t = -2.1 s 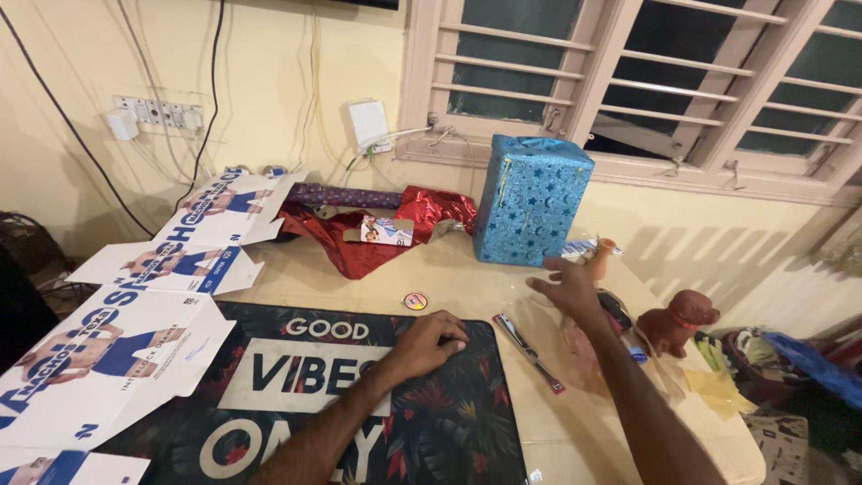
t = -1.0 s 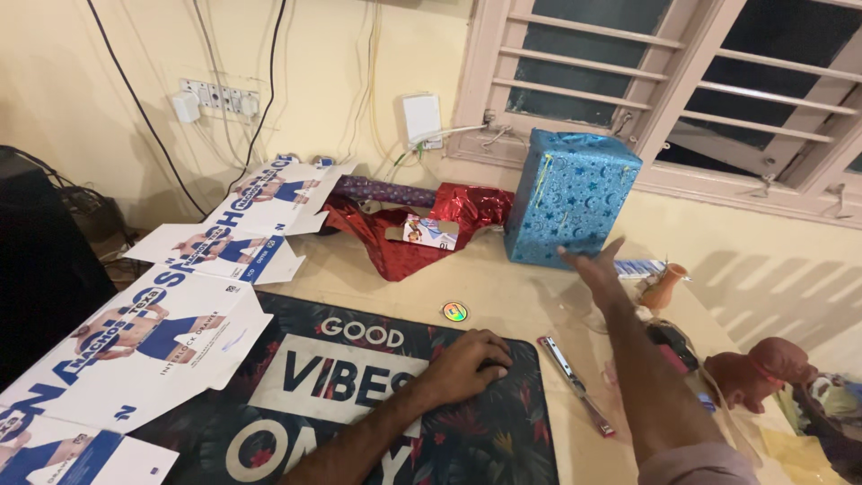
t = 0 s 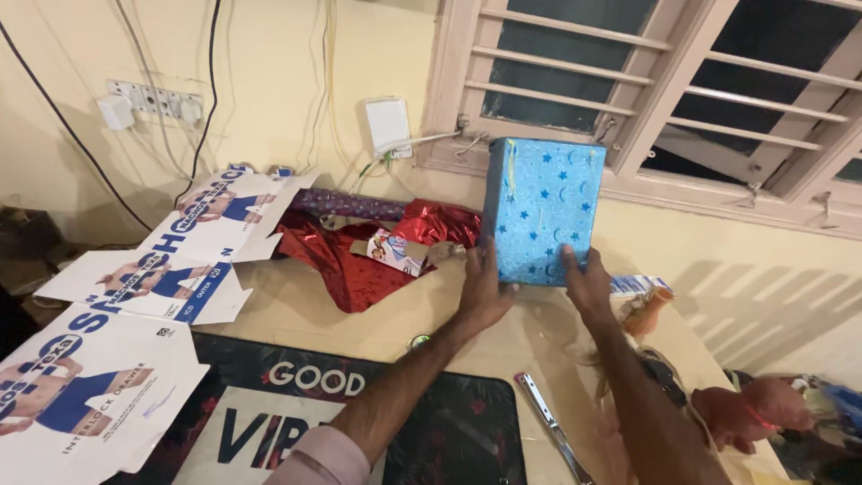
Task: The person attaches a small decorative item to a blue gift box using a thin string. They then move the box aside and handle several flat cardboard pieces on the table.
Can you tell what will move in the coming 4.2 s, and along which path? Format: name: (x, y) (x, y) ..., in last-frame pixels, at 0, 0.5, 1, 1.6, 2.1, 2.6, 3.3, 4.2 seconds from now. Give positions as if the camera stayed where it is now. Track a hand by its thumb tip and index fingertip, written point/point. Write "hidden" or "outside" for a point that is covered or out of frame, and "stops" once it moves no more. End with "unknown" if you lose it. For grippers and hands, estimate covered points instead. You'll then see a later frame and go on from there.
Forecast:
flattened white and blue cardboard carton: (121, 327) (121, 327) (121, 327) (121, 327) (121, 327) (121, 327) (121, 327) (79, 349)
left hand: (516, 285)/(486, 235) (499, 289)/(474, 242) (504, 306)/(479, 253) (507, 303)/(481, 251) (496, 317)/(479, 271) (509, 331)/(481, 266) (439, 314)/(440, 308) (195, 300)/(191, 300)
right hand: (565, 250)/(579, 251) (558, 262)/(605, 255) (560, 267)/(592, 242) (550, 269)/(601, 250) (565, 282)/(603, 263) (557, 296)/(575, 287) (542, 306)/(555, 287) (406, 376)/(404, 368)

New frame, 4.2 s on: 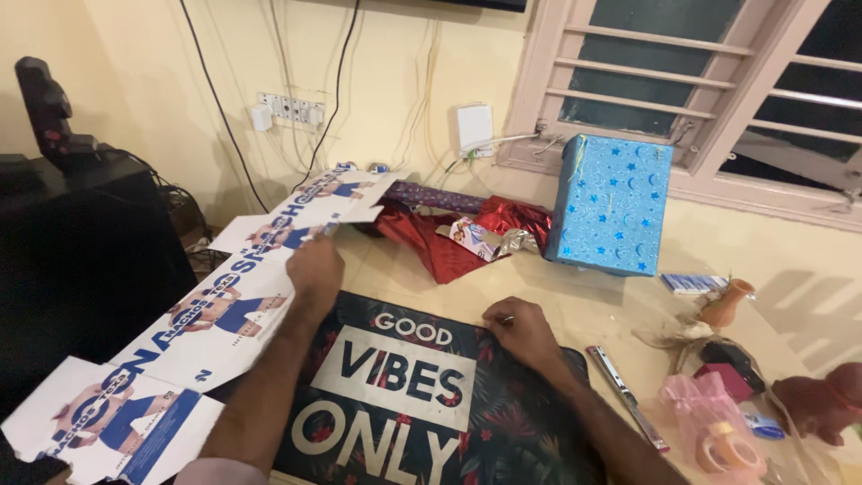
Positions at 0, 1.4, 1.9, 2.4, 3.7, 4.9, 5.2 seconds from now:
flattened white and blue cardboard carton: (236, 290) (353, 243) (451, 301) (465, 316) (509, 310) (516, 309) (517, 310)
left hand: (328, 251)/(325, 252) (430, 298)/(433, 268) (498, 361)/(522, 341) (517, 390)/(541, 375) (440, 387)/(440, 385) (472, 331)/(468, 326) (473, 336)/(470, 329)
right hand: (488, 322)/(487, 316) (550, 220)/(536, 211) (634, 254)/(645, 227) (667, 319)/(674, 304) (784, 322)/(824, 284) (617, 416)/(601, 378) (614, 366)/(607, 353)

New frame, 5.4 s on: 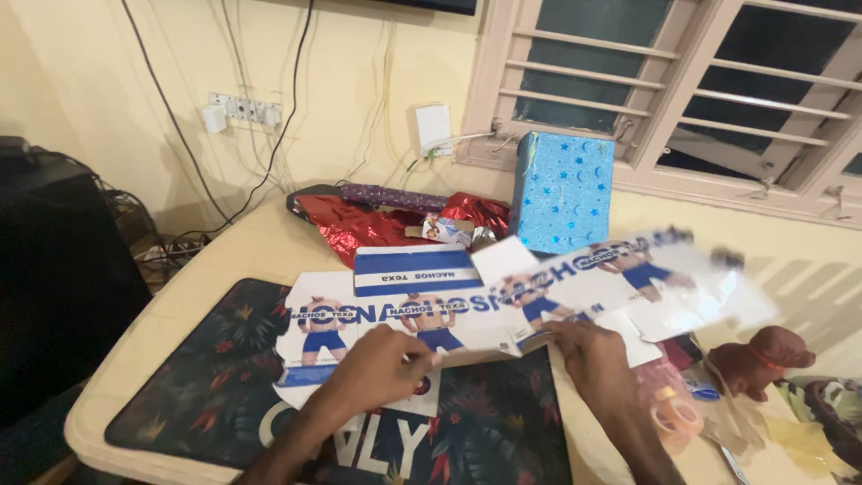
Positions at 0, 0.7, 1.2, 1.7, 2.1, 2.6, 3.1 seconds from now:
flattened white and blue cardboard carton: (478, 310) (472, 296) (454, 276) (466, 242) (486, 192) (383, 227) (414, 211)
left hand: (431, 364)/(427, 364) (447, 419)/(431, 405) (456, 406)/(441, 393) (393, 124)/(366, 98) (406, 80)/(402, 67) (267, 163)/(277, 167) (264, 171)/(263, 160)
right hand: (559, 338)/(550, 323) (547, 304)/(556, 300) (517, 287)/(501, 250) (600, 177)/(626, 131) (620, 101)/(628, 51) (540, 330)/(531, 337) (523, 326)/(512, 309)

